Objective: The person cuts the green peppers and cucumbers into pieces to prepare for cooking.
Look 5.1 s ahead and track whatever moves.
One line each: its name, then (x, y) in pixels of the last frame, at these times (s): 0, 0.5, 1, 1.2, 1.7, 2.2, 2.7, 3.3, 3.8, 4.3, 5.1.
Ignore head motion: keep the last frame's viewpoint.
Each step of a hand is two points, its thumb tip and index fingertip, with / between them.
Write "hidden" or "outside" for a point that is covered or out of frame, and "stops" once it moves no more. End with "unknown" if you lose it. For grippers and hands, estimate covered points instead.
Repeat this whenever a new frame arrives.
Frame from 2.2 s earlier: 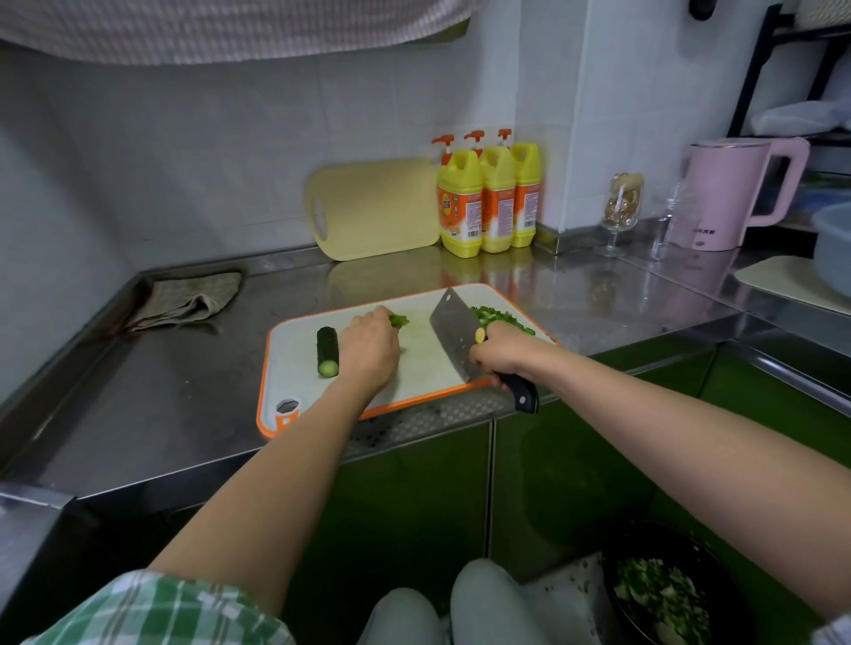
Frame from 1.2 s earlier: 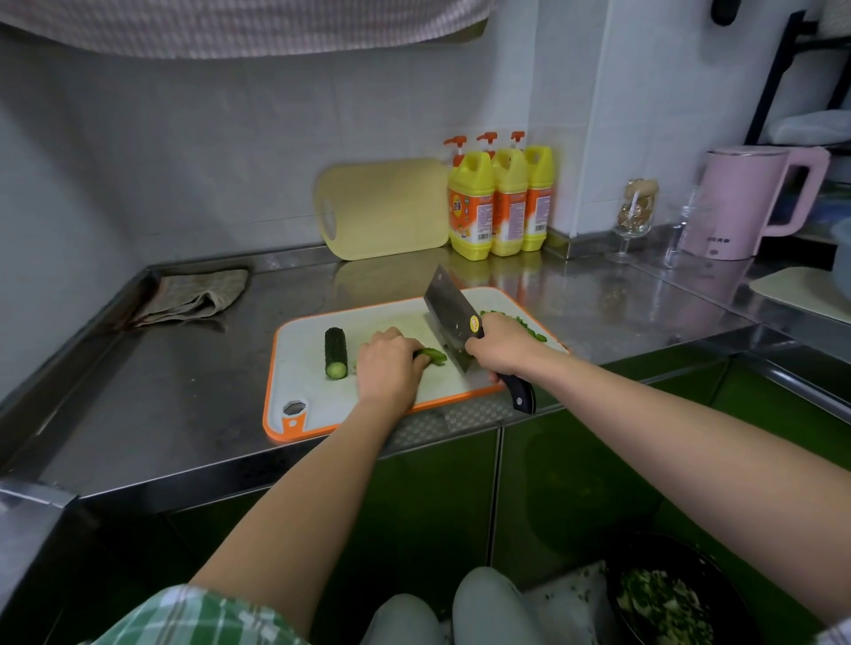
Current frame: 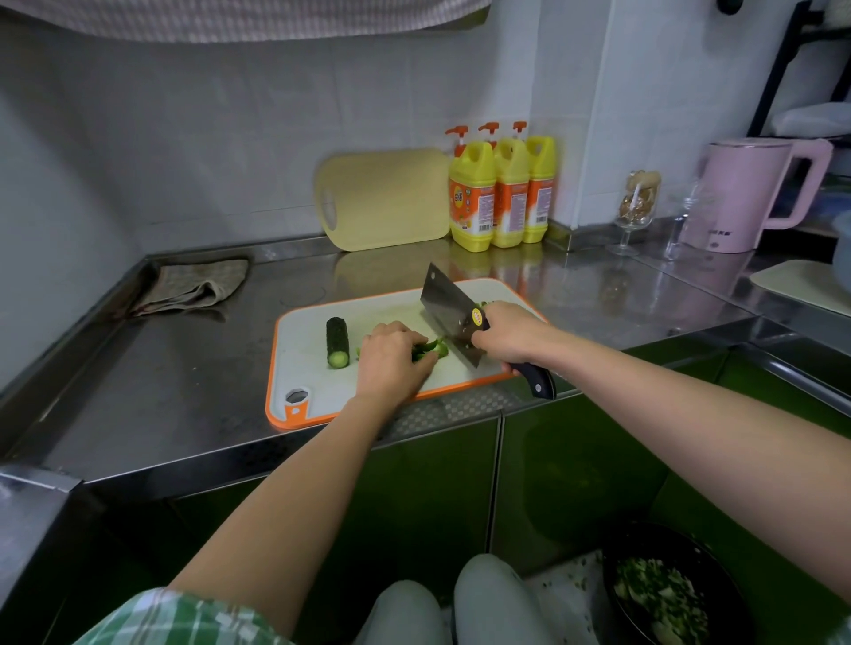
cleaver with black handle: (460, 319) (445, 330) (443, 306) (443, 317) (437, 323) (438, 327) (441, 315) (433, 323) (434, 327) (435, 311) (431, 310)
bunch of green pepper strips: (427, 348) (430, 349) (426, 349) (428, 351) (426, 352) (427, 352) (426, 350) (424, 352) (424, 354) (422, 352) (409, 351)
left hand: (437, 348)/(425, 338) (430, 348)/(429, 343) (429, 349)/(428, 343) (429, 349)/(429, 342) (423, 350)/(427, 345) (424, 350)/(425, 346) (422, 349)/(424, 348) (422, 350)/(424, 347) (422, 349)/(423, 347) (412, 351)/(421, 349) (409, 351)/(408, 337)
right hand: (484, 335)/(485, 343) (476, 335)/(474, 346) (466, 325)/(466, 329) (473, 324)/(470, 331) (465, 338)/(464, 344) (470, 336)/(468, 343) (471, 326)/(470, 334) (458, 339)/(459, 347) (468, 339)/(465, 348) (459, 329)/(459, 336) (453, 329)/(454, 338)

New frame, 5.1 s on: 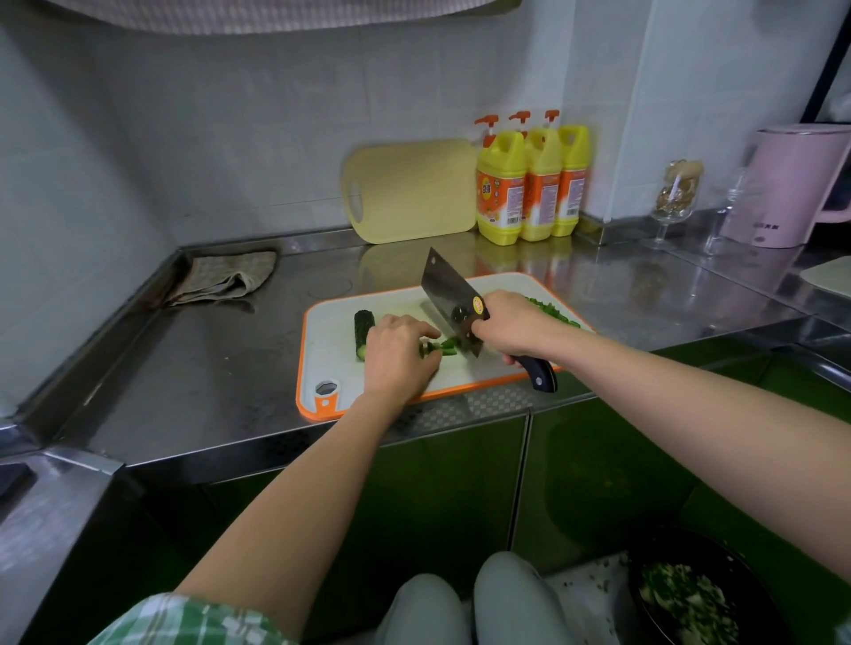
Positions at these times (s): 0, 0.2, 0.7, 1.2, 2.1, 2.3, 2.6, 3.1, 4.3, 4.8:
cleaver with black handle: (461, 305) (458, 322) (458, 315) (449, 328) (447, 326) (449, 314) (449, 326) (445, 319) (443, 317) (443, 338)
bunch of green pepper strips: (437, 346) (441, 348) (436, 349) (435, 349) (435, 347) (431, 349) (433, 347) (429, 349) (424, 351) (394, 353)
left hand: (437, 346)/(437, 331) (438, 341)/(437, 333) (436, 342)/(436, 339) (436, 341)/(437, 336) (432, 342)/(432, 339) (432, 343)/(430, 340) (431, 342)/(427, 339) (422, 344)/(425, 341) (426, 346)/(430, 343) (406, 343)/(398, 325)
right hand: (483, 324)/(485, 333) (488, 333)/(487, 344) (477, 332)/(477, 337) (476, 342)/(477, 352) (471, 342)/(471, 348) (466, 334)/(469, 343) (475, 339)/(475, 348) (467, 338)/(465, 344) (465, 337)/(466, 347) (460, 353)/(461, 362)

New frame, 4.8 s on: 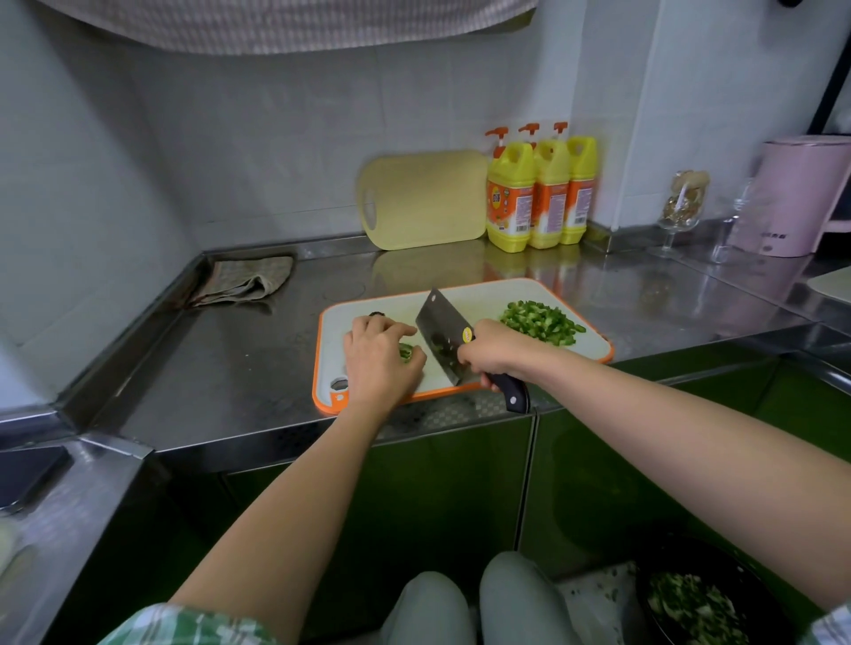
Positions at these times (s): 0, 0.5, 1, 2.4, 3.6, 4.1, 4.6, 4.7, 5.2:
cleaver with black handle: (452, 338) (468, 337) (496, 325) (472, 309) (466, 321) (470, 313) (457, 321) (461, 319) (465, 323)
bunch of green pepper strips: (406, 352) (413, 354) (451, 346) stops
left hand: (417, 343)/(410, 326) (404, 352)/(412, 332) (452, 345)/(445, 336) (458, 345)/(452, 342) (453, 349)/(448, 346) (449, 349)/(448, 347) stops
right hand: (468, 352)/(469, 361) (487, 351)/(490, 355) (516, 344)/(512, 348) (495, 325)/(496, 333) (492, 338)/(494, 348) (490, 332)/(487, 339) (477, 343)/(477, 349) (479, 339)/(479, 345) (491, 342)/(491, 346)

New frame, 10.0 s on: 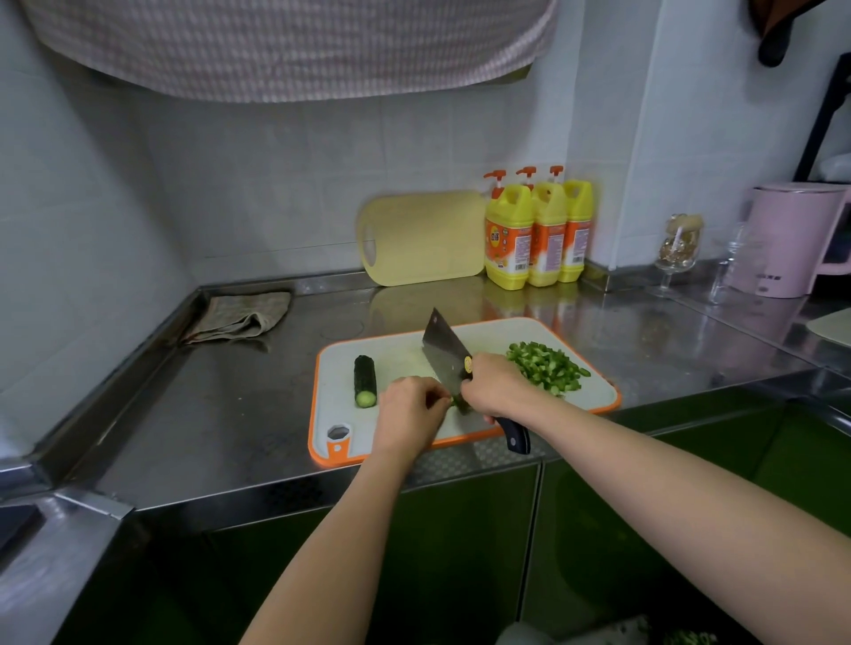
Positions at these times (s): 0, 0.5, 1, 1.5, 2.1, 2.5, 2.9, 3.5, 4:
cleaver with black handle: (452, 359) (454, 370) (469, 364) (478, 357) (485, 344) (512, 362) (494, 328) (467, 351) (467, 340)
left hand: (449, 395)/(451, 394) (439, 395)/(440, 402) (438, 399)/(443, 402) (442, 392)/(444, 389) (454, 385)/(458, 385) (450, 380)/(453, 376) (478, 325)/(490, 354) (454, 346)/(473, 349) (452, 340)/(469, 348)
right hand: (474, 383)/(474, 389) (479, 388)/(476, 394) (491, 381)/(489, 388) (504, 377)/(502, 384) (506, 366)/(504, 370) (532, 378)/(529, 378) (499, 344)/(515, 339) (499, 342)/(484, 319) (486, 346)/(481, 325)

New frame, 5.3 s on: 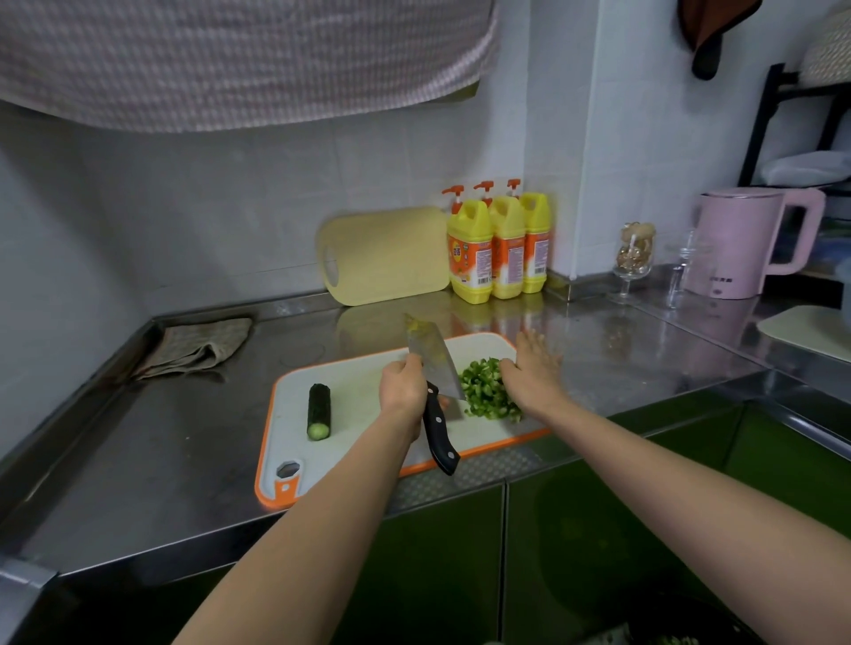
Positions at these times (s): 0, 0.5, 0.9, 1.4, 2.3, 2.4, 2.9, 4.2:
cleaver with black handle: (432, 368) (411, 350) (419, 381) (427, 386) (431, 384) (431, 384) (435, 386) (414, 401)
cucumber piece: (319, 412) (319, 412) (318, 401) (381, 399) (413, 420) stops
pile of chopped green pepper: (488, 388) (508, 381) stops
left hand: (413, 359)/(425, 371) (405, 356)/(423, 366) (329, 404)/(298, 398) (386, 401)/(370, 412) (408, 413)/(395, 424) stops
right hand: (503, 358)/(520, 330) (442, 382)/(442, 387) (440, 390)/(447, 409) (448, 394)/(454, 405) (450, 393)/(450, 401) (452, 392)/(450, 401) (458, 386)/(458, 392) (437, 410)/(440, 426)

